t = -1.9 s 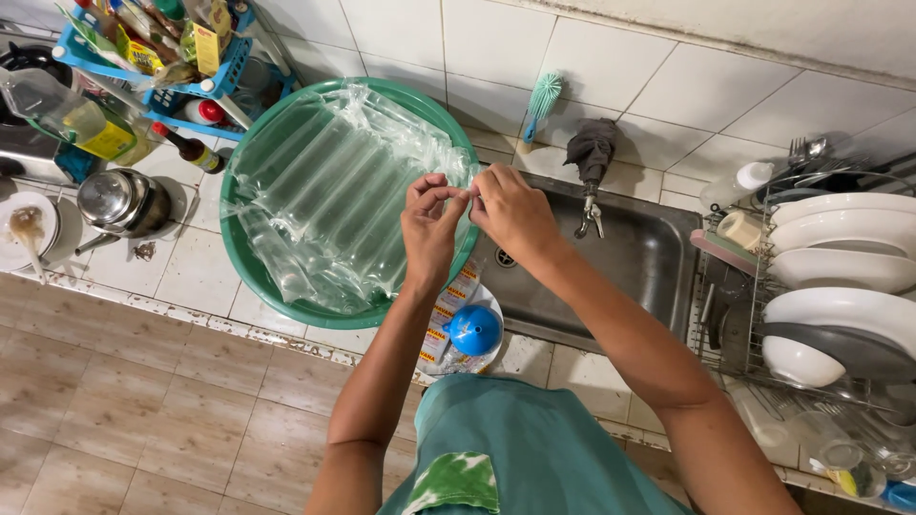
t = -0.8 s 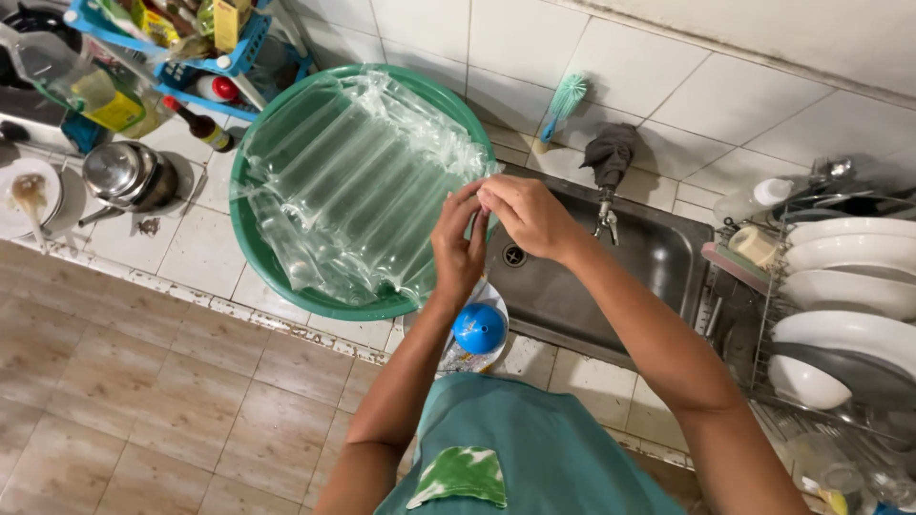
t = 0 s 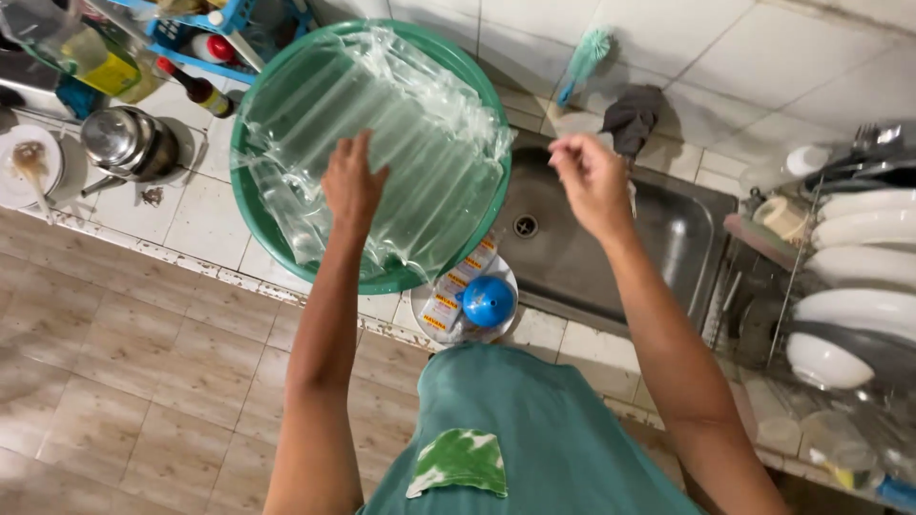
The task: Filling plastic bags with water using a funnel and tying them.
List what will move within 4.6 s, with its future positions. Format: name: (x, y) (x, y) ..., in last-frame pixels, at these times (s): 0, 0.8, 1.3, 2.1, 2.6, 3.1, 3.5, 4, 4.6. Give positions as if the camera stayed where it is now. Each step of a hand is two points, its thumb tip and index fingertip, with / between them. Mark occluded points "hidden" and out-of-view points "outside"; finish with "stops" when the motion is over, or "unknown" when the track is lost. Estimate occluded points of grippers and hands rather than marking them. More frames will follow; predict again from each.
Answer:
clear plastic tube bag: hidden hidden hidden hidden (510, 259) (526, 242) (506, 264) (583, 219) (576, 247)
printed packet of plastic bags: (455, 290) (474, 277) (484, 268) (481, 270) (487, 274) (491, 271) (488, 271) (483, 268) (465, 289)
left hand: (391, 172)/(374, 131) (469, 276)/(455, 264) (465, 275)/(463, 260) (460, 284)/(455, 263) (494, 297)/(469, 256) (489, 298)/(464, 256) (491, 295)/(494, 263) (489, 292)/(490, 262) (531, 277)/(516, 232)
right hand: (558, 150)/(555, 145) (491, 270)/(496, 267) (486, 297)/(493, 282) (499, 282)/(498, 279) (522, 251)/(524, 246) (551, 230)/(551, 217) (515, 253)/(511, 256) (676, 184)/(677, 184) (584, 239)/(582, 243)

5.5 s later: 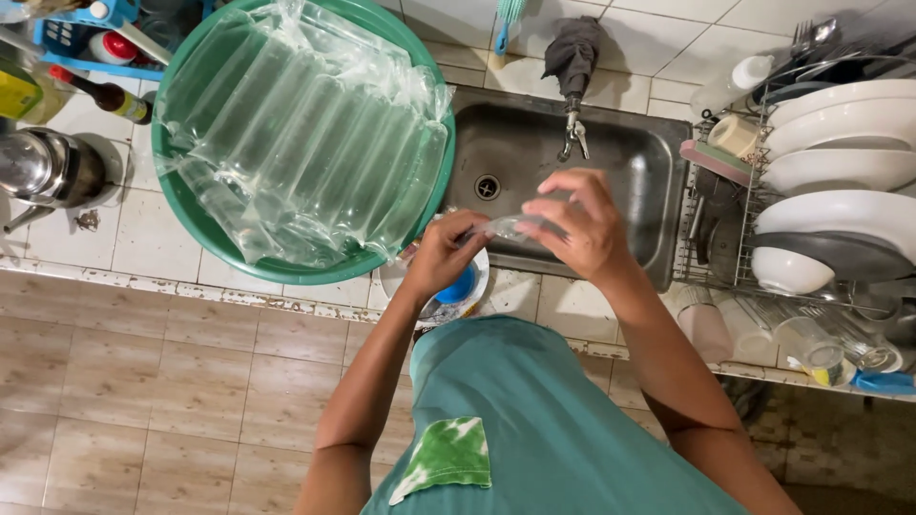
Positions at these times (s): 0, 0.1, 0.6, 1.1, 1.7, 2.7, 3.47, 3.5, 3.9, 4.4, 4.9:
clear plastic tube bag: (505, 226) (504, 224) (512, 209) (507, 217) (450, 251) (422, 227) (483, 183) (485, 185) (522, 194) (497, 201) hidden
blue plastic funnel: (455, 283) (455, 283) (455, 283) (455, 283) (455, 283) (517, 241) (529, 215) (541, 214) (613, 202) (535, 189) (525, 189)
left hand: (489, 236)/(489, 227) (489, 237)/(488, 230) (460, 245)/(460, 238) (411, 269)/(422, 270) (483, 269)/(460, 209) (456, 230)/(437, 210) (514, 203)/(492, 181) (519, 205)/(493, 180) (543, 210)/(528, 171) (511, 205)/(519, 179) (510, 206)/(512, 196)
right hand: (520, 223)/(531, 204) (519, 222)/(531, 208) (560, 183)/(567, 184) (571, 165)/(589, 172) (446, 255)/(465, 242) (537, 208)/(539, 205) (546, 233)/(566, 197) (555, 221)/(572, 202) (656, 172)/(647, 162) (560, 173)/(552, 178) (539, 180)/(534, 183)

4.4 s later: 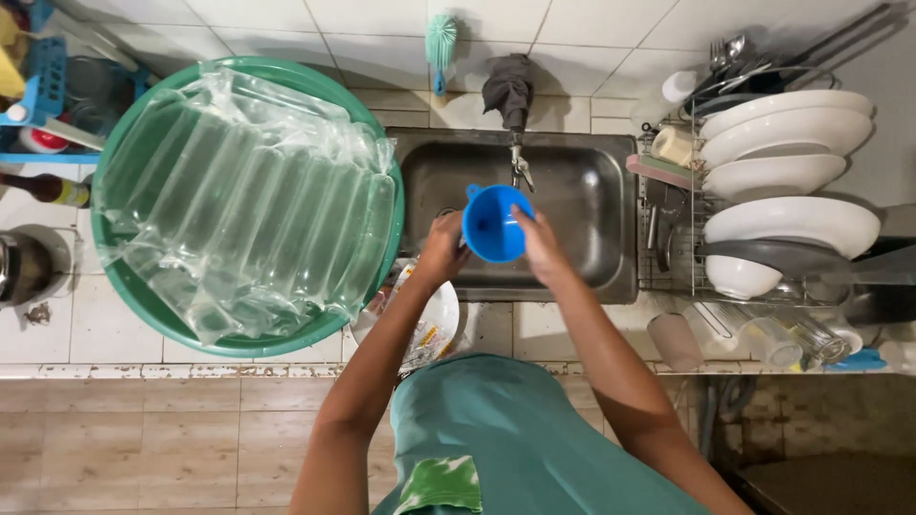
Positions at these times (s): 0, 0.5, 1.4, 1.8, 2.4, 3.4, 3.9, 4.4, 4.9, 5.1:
blue plastic funnel: (497, 223) (489, 215) (503, 212) (503, 211) stops
metal faucet handle: (524, 172) (524, 172) (508, 159) (508, 157) (508, 156) (506, 155) stops
left hand: (473, 244)/(477, 220) (478, 234)/(479, 224) (490, 221)/(491, 217) stops
right hand: (517, 208)/(511, 212) (501, 210)/(497, 212) (512, 172)/(502, 153) stops

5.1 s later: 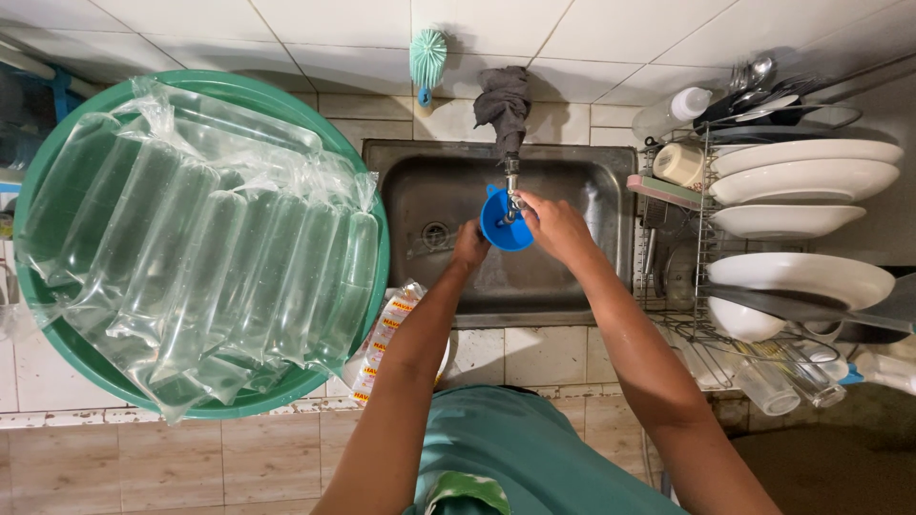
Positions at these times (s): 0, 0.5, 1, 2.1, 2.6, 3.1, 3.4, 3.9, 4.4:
clear plastic tube bag: hidden hidden hidden hidden hidden (437, 248) (478, 279) (470, 280) (462, 281)
blue plastic funnel: (507, 220) (507, 221) (508, 221) (507, 222) (498, 242) (501, 272) (535, 292) (531, 296) (507, 282)
metal faucet handle: (521, 203) (520, 204) (519, 204) (515, 207) (524, 214) (550, 240) stops
left hand: (494, 233)/(494, 227) (494, 234)/(495, 227) (493, 235)/(494, 227) (492, 236)/(496, 228) (485, 252)/(488, 245) (481, 280)/(483, 274) (495, 283)/(500, 266) (491, 266)/(489, 261) (479, 276)/(482, 267)
right hand: (524, 213)/(515, 191) (524, 212)/(515, 191) (523, 213)/(516, 193) (522, 218)/(511, 194) (511, 224)/(524, 190) (519, 280)/(518, 265) (548, 296)/(537, 265) (550, 278)/(535, 267) (528, 282)/(516, 284)

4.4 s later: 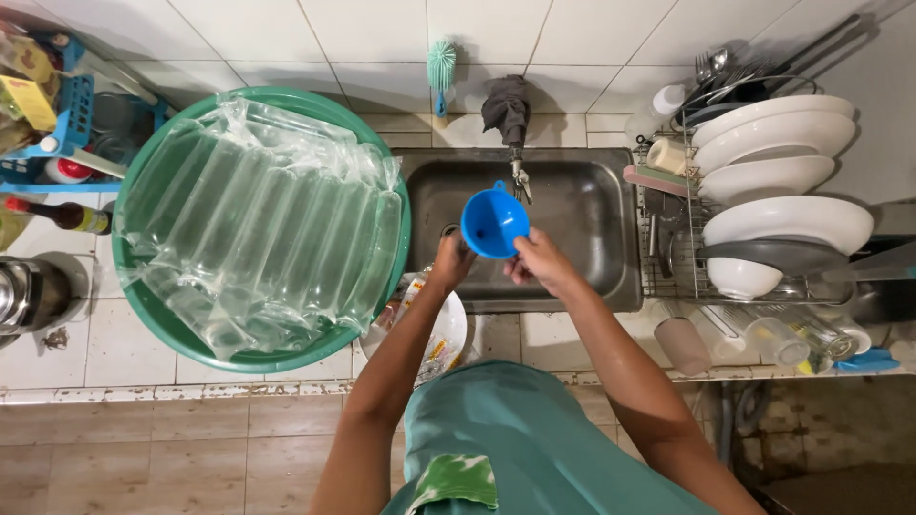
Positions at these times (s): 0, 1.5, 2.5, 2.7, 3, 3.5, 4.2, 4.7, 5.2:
clear plastic tube bag: (464, 250) (444, 241) (464, 259) (469, 251) (480, 248) (509, 232) (492, 255) (477, 252) (489, 265)
blue plastic funnel: (494, 223) (454, 322) (452, 344) stops
left hand: (478, 247)/(480, 237) (443, 209)/(447, 202) (464, 239)/(469, 225) (467, 267)/(459, 217) (486, 257)/(491, 221) (517, 242)/(524, 238) (475, 185)/(497, 207) (457, 196)/(472, 229) (463, 208)/(479, 242)
right hand: (517, 240)/(508, 245) (486, 343)/(458, 338) (484, 234)/(484, 231) (487, 234)/(487, 230) (496, 236)/(498, 232) (508, 214)/(507, 209) (505, 261)/(479, 237) (503, 271)/(476, 256) (533, 252)/(513, 270)

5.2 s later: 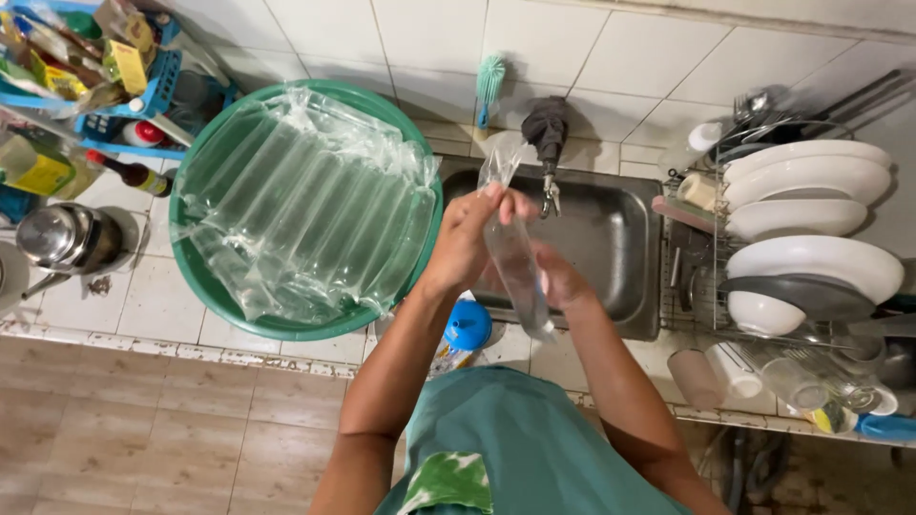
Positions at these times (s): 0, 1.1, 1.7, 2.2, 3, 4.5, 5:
clear plastic tube bag: (514, 257) (505, 273) (518, 247) (493, 261) (502, 268) (504, 254) (495, 263)
left hand: (498, 190)/(509, 225) (503, 276)/(515, 255) (539, 269)/(531, 212) (505, 269)/(502, 227) (511, 268)/(514, 225) (514, 273)/(511, 231) (510, 271)/(508, 233)
right hand: (556, 256)/(534, 273) (515, 267)/(542, 261) (526, 240)/(525, 258) (505, 251)/(504, 270) (510, 247)/(512, 267) (510, 251)/(511, 273) (502, 257)/(503, 278)

